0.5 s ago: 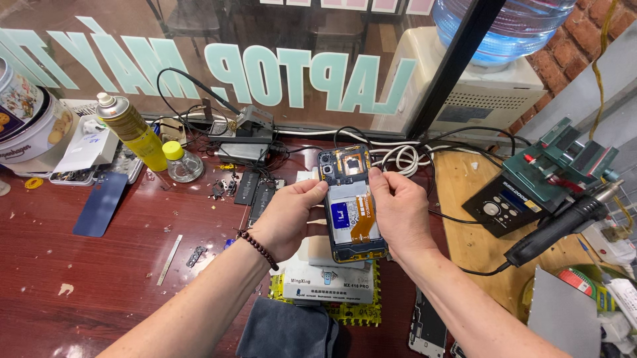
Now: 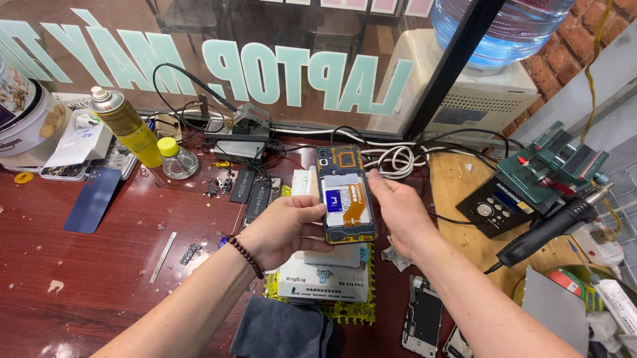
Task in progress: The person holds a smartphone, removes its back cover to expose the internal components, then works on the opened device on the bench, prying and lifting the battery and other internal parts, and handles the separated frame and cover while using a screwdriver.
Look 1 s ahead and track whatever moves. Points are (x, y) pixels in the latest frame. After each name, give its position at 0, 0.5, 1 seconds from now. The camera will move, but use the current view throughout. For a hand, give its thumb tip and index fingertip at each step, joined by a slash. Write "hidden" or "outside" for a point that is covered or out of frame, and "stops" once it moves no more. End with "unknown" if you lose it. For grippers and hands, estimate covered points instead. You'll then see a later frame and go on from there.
opened smartphone with exposed internals: (345, 195) (340, 189) (334, 187)
left hand: (324, 206)/(336, 211) (323, 199)/(334, 206) (325, 222)/(329, 213)
right hand: (374, 172)/(353, 186) (362, 191)/(352, 217) (348, 213)/(342, 222)

